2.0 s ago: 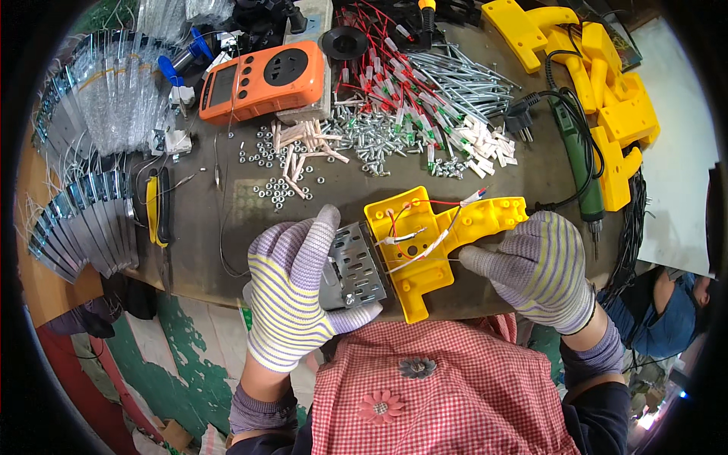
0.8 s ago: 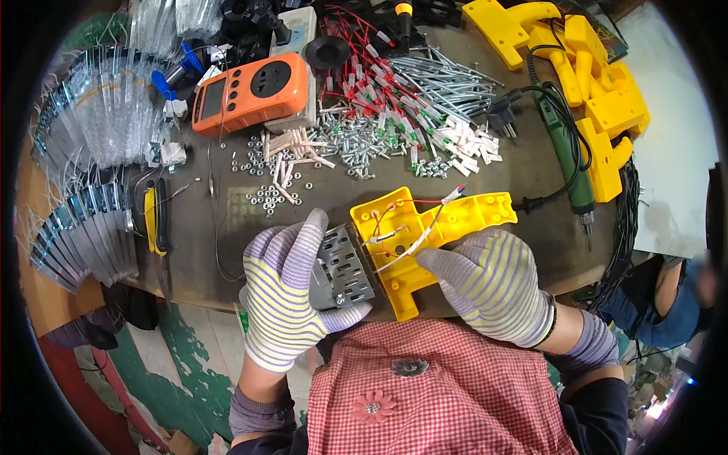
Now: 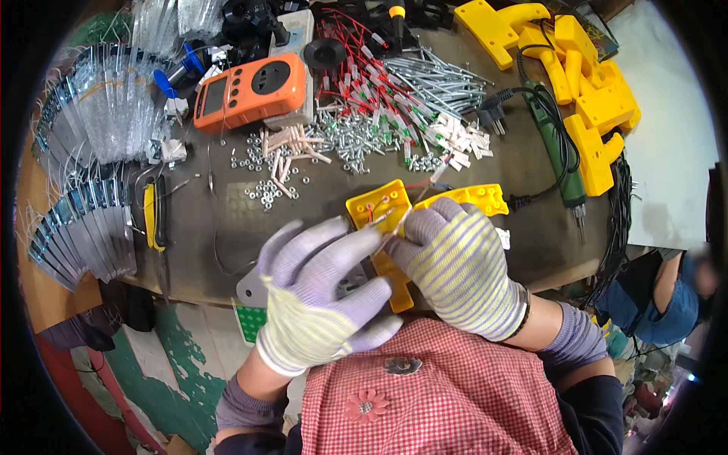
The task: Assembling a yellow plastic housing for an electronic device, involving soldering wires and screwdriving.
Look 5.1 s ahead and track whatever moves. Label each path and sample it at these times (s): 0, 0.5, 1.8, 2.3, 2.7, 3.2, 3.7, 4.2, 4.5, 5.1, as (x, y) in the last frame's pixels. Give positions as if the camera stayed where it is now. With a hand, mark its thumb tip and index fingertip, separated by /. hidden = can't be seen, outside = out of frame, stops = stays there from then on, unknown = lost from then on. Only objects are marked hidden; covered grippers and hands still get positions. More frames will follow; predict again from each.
small white and metal thermostat switch: (503, 239) hidden (427, 251) (407, 261) stops
black and orange soldering iron: (397, 19) (397, 19) (397, 19) (397, 19) (397, 19) (397, 19) outside (517, 164) (498, 171) (497, 167)
thin silver solder wire: (215, 245) (215, 245) (215, 245) (215, 245) (215, 245) (215, 245) (219, 233) (279, 225) (281, 226) (284, 220)
left hand: (393, 319)/(375, 285) (388, 274)/(368, 256) (397, 283)/(376, 245) (397, 293)/(377, 244) (393, 296)/(367, 262) (378, 289)/(364, 245) (235, 261)/(229, 256) (345, 261)/(349, 250) (331, 260)/(331, 252) (330, 258)/(335, 245)
right hand: (404, 264)/(401, 245) (445, 293)/(436, 273) (429, 274)/(426, 231) (411, 281)/(405, 250) (435, 253)/(421, 227) (478, 9)/outside outside (548, 121)/(524, 128) (530, 119)/(507, 132) (527, 117)/(506, 129)

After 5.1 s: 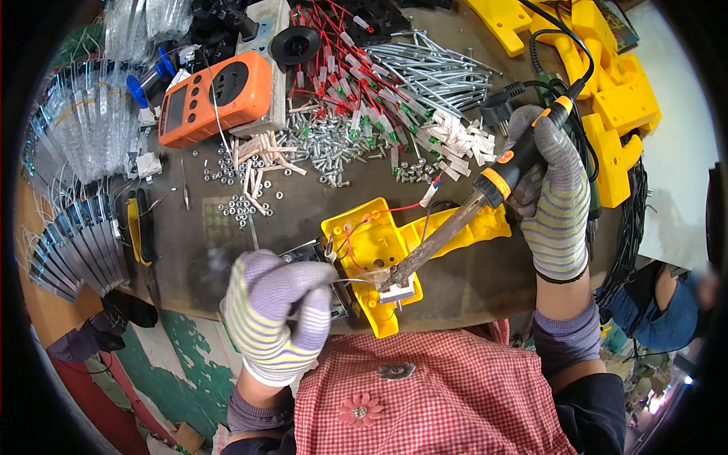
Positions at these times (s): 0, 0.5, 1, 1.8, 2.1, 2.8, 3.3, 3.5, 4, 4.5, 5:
black and orange soldering iron: (502, 176) (498, 177) (500, 181) (513, 194) (512, 193) (559, 243) (550, 260) (550, 259) (551, 262) (551, 260) (545, 242)
thin silver solder wire: (255, 243) hidden hidden (226, 261) (226, 261) (226, 261) (226, 261) (226, 261) (226, 261) (226, 261) (220, 257)
left hand: (306, 283)/(309, 271) (333, 255)/(329, 237) (352, 262)/(346, 254) (366, 278)/(356, 274) (361, 274)/(355, 267) (363, 283)/(354, 283) (355, 286)/(370, 289) (357, 290)/(368, 289) (360, 294)/(366, 290) (360, 293)/(359, 290) (365, 288)/(349, 258)
right hand: (542, 117)/(515, 129) (539, 121)/(510, 130) (541, 128)/(512, 132) (564, 128)/(527, 136) (565, 133)/(528, 137) (613, 212)/(582, 198) (599, 228)/(576, 225) (595, 231)/(573, 228) (599, 231)/(576, 227) (599, 227)/(575, 224) (591, 219)/(566, 212)

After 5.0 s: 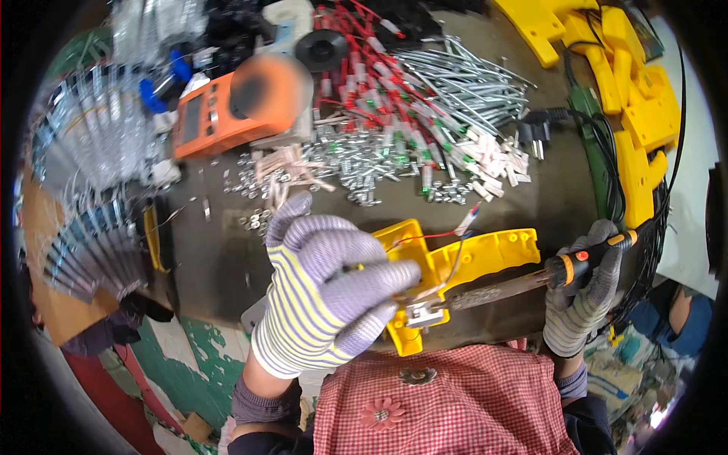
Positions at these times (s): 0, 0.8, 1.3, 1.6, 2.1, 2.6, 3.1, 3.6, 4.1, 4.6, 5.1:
black and orange soldering iron: (572, 265) (564, 261) (558, 263) (560, 265) (557, 263) (552, 261) (555, 259) (554, 260) (553, 258) (556, 257) (537, 149)
thin silver solder wire: (246, 272) (233, 267) (278, 245) (281, 245) hidden hidden hidden hidden hidden hidden (241, 269)
left hand: (397, 310)/(381, 278) (286, 324)/(275, 319) (357, 308)/(360, 299) (364, 308)/(368, 302) (307, 242)/(292, 208) (409, 249)/(443, 195) (424, 273)/(455, 250) (442, 238)/(454, 186) (439, 255)/(444, 196) (422, 235)/(435, 215) (445, 246)/(446, 227)
right hand: (618, 246)/(594, 235) (616, 234)/(587, 227) (614, 231)/(576, 228) (615, 232)/(579, 230) (613, 236)/(576, 227) (610, 236)/(577, 225) (610, 233)/(577, 222) (611, 235)/(580, 223) (608, 237)/(577, 224) (612, 232)/(580, 222) (501, 237)/(533, 221)

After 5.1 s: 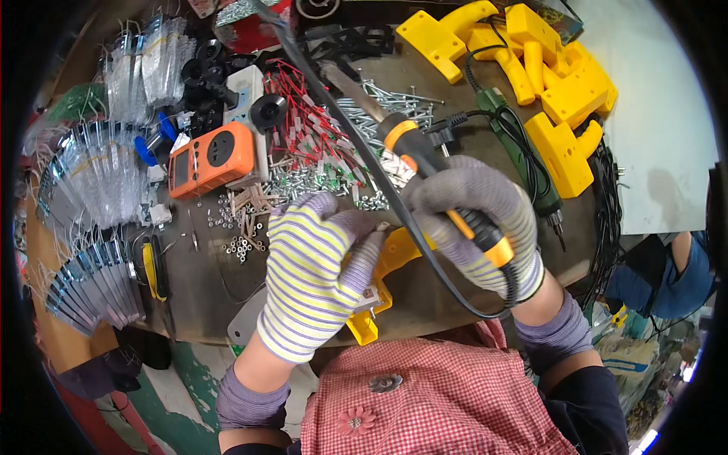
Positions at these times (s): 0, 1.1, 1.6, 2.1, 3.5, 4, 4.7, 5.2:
black and orange soldering iron: (412, 146) (391, 162) (420, 145) (514, 237) (498, 240) (495, 241) (499, 239) (510, 236)
left hand: (373, 241)/(369, 225) (384, 246)/(377, 224) (367, 233)/(377, 210) (339, 246)/(337, 203) (340, 283)/(343, 212) (340, 283)/(341, 213) (344, 286)/(348, 216) (336, 287)/(342, 217)
right hand: (408, 221)/(414, 196) (407, 239)/(384, 221) (414, 221)/(406, 205) (577, 192)/(530, 204) (552, 192)/(506, 209) (555, 193)/(510, 209) (553, 189)/(510, 208) (567, 186)/(527, 198)

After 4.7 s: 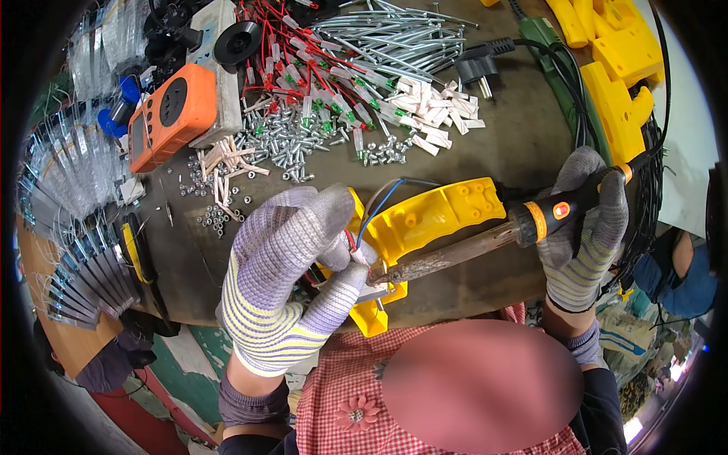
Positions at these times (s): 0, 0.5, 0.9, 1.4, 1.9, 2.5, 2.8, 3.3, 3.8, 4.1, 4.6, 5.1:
black and orange soldering iron: (545, 216) (556, 211) (564, 218) (565, 219) (564, 218) outside outside outside stops
left hand: (343, 267)/(340, 185) (333, 269)/(331, 186) (347, 270)/(351, 195) (365, 276)/(366, 222) (357, 277)/(359, 211) (356, 267)/(353, 210) (363, 262)/(362, 198) (368, 273)/(366, 199) (373, 271)/(372, 208) (370, 305)/(393, 298) (372, 311)/(383, 296) (371, 308)/(378, 297)
right hand: (618, 165)/(561, 177) (628, 162)/(579, 165) (621, 198)/(610, 155) (622, 193)/(609, 155) (620, 176)/(583, 167) outside outside (394, 220)/(373, 194) (373, 252)/(368, 218) (382, 265)/(367, 250) (390, 258)/(376, 248) (381, 276)/(375, 259)

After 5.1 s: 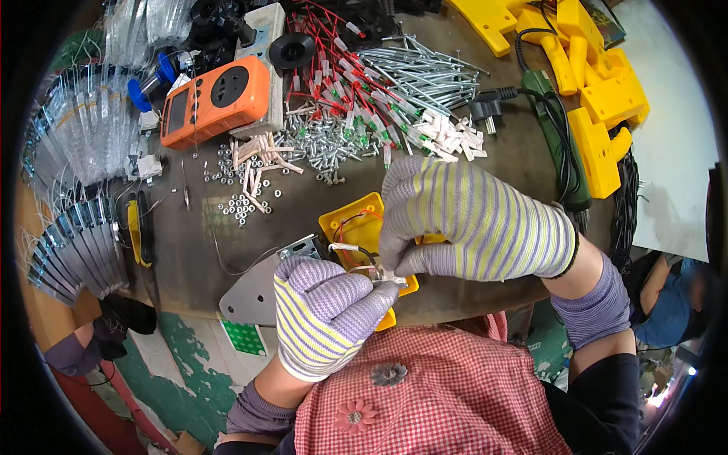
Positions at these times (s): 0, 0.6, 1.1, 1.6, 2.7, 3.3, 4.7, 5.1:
yellow plastic housing with metal blade and wires: (366, 245) (366, 245) (366, 245) (366, 245) (375, 247) (373, 251) (380, 271) (378, 269)
small white and metal thermostat switch: (390, 276) (379, 275) (377, 279) (375, 282) (383, 284) (393, 282) (381, 278) (382, 275)
left hand: (378, 307)/(389, 294) (325, 260)/(331, 242) (362, 263)/(359, 247) (356, 264)/(352, 248) (362, 305)/(341, 262) (367, 307)/(352, 253) (352, 339)/(322, 266) (352, 340)/(318, 263)
right hand: (400, 270)/(395, 256) (396, 298)/(393, 273) (397, 299)/(389, 281) (396, 297)/(386, 282) (404, 292)/(405, 266) (403, 308)/(401, 275) (398, 295)/(390, 274) (395, 287)/(384, 272)

